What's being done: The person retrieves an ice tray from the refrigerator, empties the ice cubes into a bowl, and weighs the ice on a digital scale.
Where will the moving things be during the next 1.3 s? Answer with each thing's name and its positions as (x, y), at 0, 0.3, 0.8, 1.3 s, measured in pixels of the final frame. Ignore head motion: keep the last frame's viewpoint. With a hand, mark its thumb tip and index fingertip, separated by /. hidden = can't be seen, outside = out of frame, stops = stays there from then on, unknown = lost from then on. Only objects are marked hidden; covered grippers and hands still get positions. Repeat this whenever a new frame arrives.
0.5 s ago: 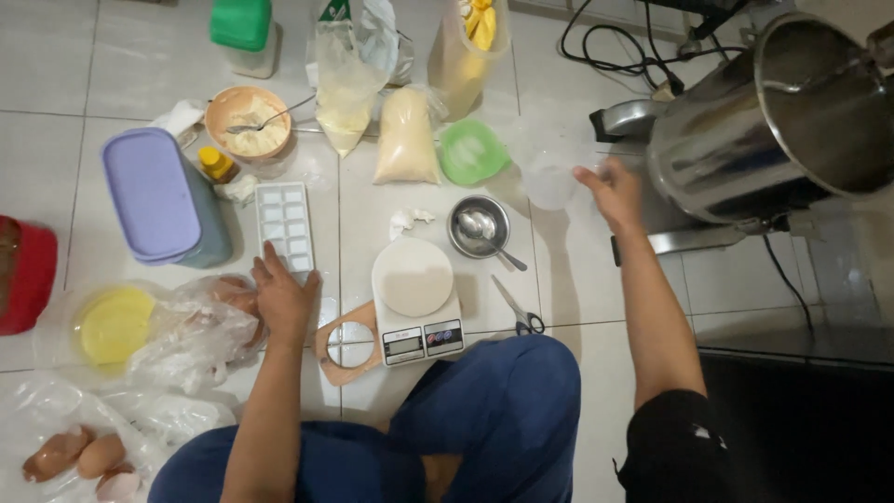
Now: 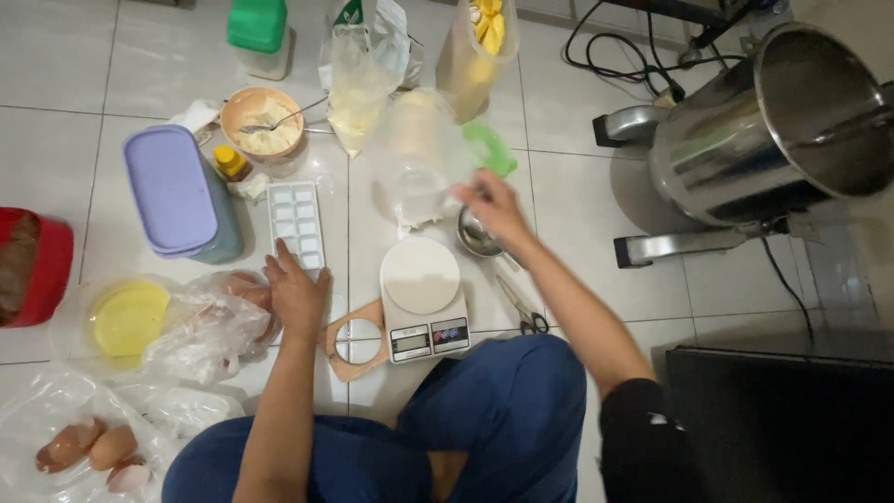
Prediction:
clear plastic measuring cup: (418, 165) (355, 172) stops
left hand: (324, 274)/(277, 242) (323, 276)/(275, 242) (321, 256)/(299, 220) (179, 242)/(180, 246)
right hand: (457, 189)/(470, 192) (378, 201)/(395, 203) (406, 219)/(431, 196) (432, 175)/(444, 152)

